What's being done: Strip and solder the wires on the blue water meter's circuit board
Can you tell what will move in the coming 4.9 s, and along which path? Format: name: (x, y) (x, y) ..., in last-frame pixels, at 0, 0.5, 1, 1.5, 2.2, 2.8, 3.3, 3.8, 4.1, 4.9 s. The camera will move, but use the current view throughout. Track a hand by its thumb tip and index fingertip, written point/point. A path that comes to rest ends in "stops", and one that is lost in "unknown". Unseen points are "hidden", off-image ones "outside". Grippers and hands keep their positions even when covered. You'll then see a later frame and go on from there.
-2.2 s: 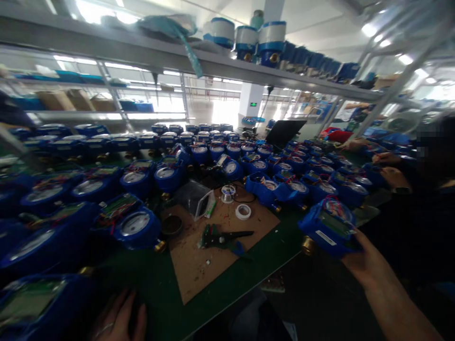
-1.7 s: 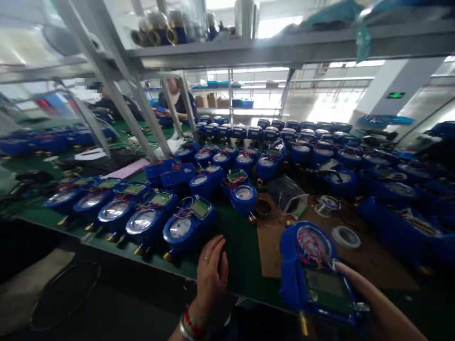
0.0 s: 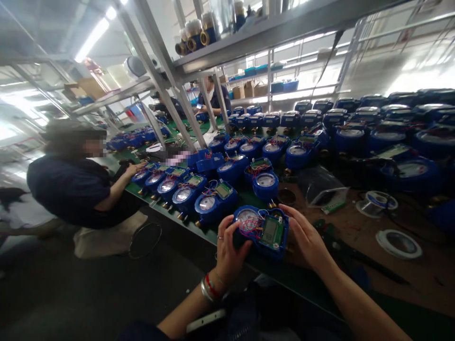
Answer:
blue water meter with circuit board: (261, 230) (263, 227) (265, 226) (264, 222) (262, 220) (263, 221) (266, 226) (270, 232) (268, 231) (267, 227)
left hand: (248, 240)/(239, 224) (241, 216)/(250, 207) (244, 219)/(248, 207) (245, 224)/(243, 208) (244, 223)/(243, 207) (246, 225)/(244, 208) (250, 215)/(256, 205) (260, 222)/(265, 223) (260, 223)/(259, 223) (253, 211)/(254, 209)
right hand: (289, 219)/(281, 207) (291, 221)/(280, 211) (289, 221)/(281, 209) (296, 225)/(290, 217) (284, 239)/(286, 245) (288, 227)/(287, 204) (280, 238)/(280, 215) (280, 236)/(282, 224) (280, 235)/(281, 224) (275, 237)/(277, 212)

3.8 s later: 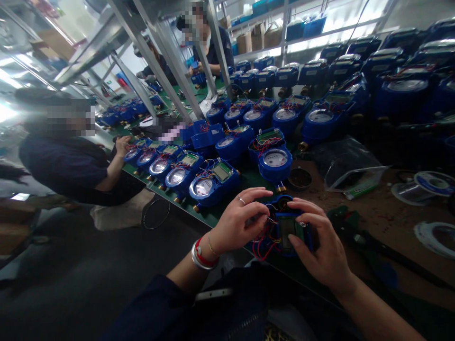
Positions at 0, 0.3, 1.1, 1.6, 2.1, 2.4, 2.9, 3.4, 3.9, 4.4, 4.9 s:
blue water meter with circuit board: (279, 230) (277, 230) (275, 225) (276, 219) (276, 217) (274, 217) (272, 216) (274, 216) (276, 217) stops
left hand: (266, 217)/(273, 218) (266, 220)/(265, 219) (257, 204)/(259, 201) (264, 231)/(267, 230) (262, 229)/(265, 231) (253, 221)/(256, 224) (248, 211)/(251, 211) (261, 226)/(272, 223) (261, 226)/(269, 223) (261, 225)/(275, 224) (265, 229)/(270, 222)
right hand: (292, 235)/(297, 222) (292, 233)/(296, 221) (286, 238)/(291, 205) (290, 221)/(289, 196) (291, 221)/(288, 196) (292, 219)/(290, 195) (292, 221)/(289, 195) (292, 221)/(289, 197) stops

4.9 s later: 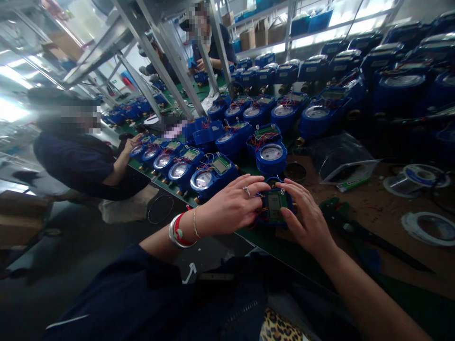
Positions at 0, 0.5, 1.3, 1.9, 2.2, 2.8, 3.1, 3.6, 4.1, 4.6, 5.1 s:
left hand: (257, 214)/(262, 208) (262, 214)/(263, 205) (262, 216)/(266, 212) (259, 217)/(265, 211) (266, 210)/(264, 211) (267, 208)/(264, 211) (263, 208)/(266, 210) (263, 208)/(264, 212) (267, 210)/(269, 209) (264, 208)/(266, 209) (265, 212)/(267, 208)

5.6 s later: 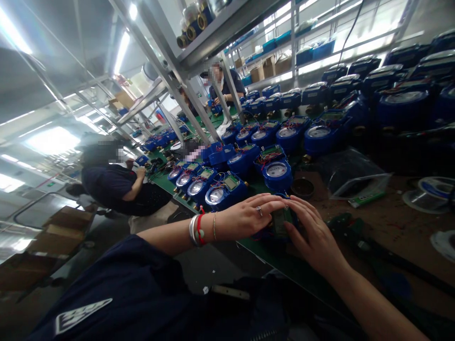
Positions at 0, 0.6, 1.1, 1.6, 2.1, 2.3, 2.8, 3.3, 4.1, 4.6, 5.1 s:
blue water meter with circuit board: (275, 224) (273, 219) (267, 216) (260, 213) (260, 215) (259, 216) (256, 213) (252, 210) (266, 208) (271, 211) (266, 215)
left hand: (268, 222)/(276, 220) (262, 221)/(268, 209) (259, 218)/(266, 203) (258, 215)/(261, 200) (256, 216)/(260, 199) (257, 218)/(261, 200) (254, 212)/(259, 196) (250, 209)/(252, 198) (269, 210)/(270, 201) (274, 206)/(273, 207) (271, 210)/(273, 213)
right hand: (288, 224)/(284, 203) (288, 225)/(284, 203) (278, 220)/(272, 212) (261, 213)/(262, 216) (264, 222)/(262, 217) (262, 219)/(259, 209) (260, 215)/(261, 219) (259, 208)/(258, 210) (272, 203)/(270, 207) (278, 204)/(276, 210) (290, 206)/(292, 217)

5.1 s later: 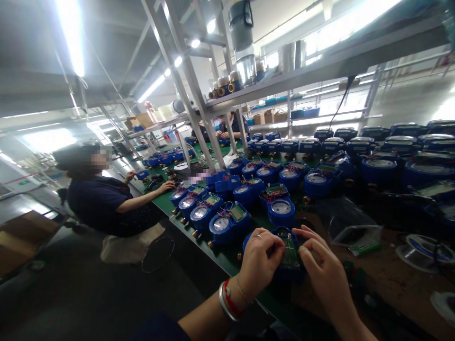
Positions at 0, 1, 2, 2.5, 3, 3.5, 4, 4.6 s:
blue water meter with circuit board: (279, 253) (278, 249) (273, 241) (272, 241) (275, 245) (270, 245) (274, 249) (269, 247)
green and black wire stripper: (370, 298) (383, 291) (312, 275) (311, 276) (334, 279) (358, 283) stops
left hand: (283, 248)/(286, 252) (281, 246)/(282, 251) (281, 249)/(283, 252) (281, 250)/(282, 253) (280, 248)/(281, 251) (258, 230)/(262, 224) (259, 232)/(261, 234) (261, 226)/(268, 223)
right hand: (302, 247)/(303, 259) (419, 340)/(384, 311) (312, 304)/(296, 297) (304, 301)/(295, 301) (330, 305)/(312, 287) (347, 294)/(342, 276) stops

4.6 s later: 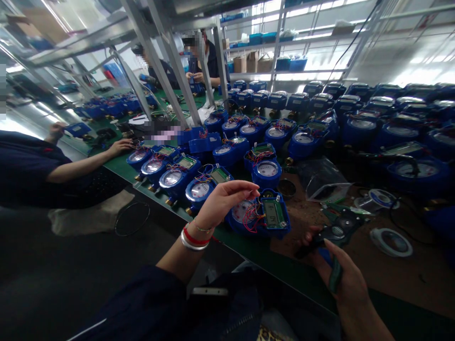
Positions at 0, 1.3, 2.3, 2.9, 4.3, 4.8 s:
green and black wire stripper: (334, 235) (284, 218) (280, 215) (293, 218) (344, 252) (339, 276)
small white scrap: hidden hidden hidden hidden (323, 240) (307, 261)
left hand: (250, 192)/(258, 188) (261, 192)/(260, 193) (258, 192)/(259, 194) (258, 190)/(258, 193) (261, 189)/(261, 189) (320, 293)/(317, 268)
right hand: (323, 242)/(316, 230) (278, 237)/(263, 232) (269, 231)/(261, 233) (285, 234)/(269, 229) (335, 262)/(344, 246) (344, 292)/(349, 268)

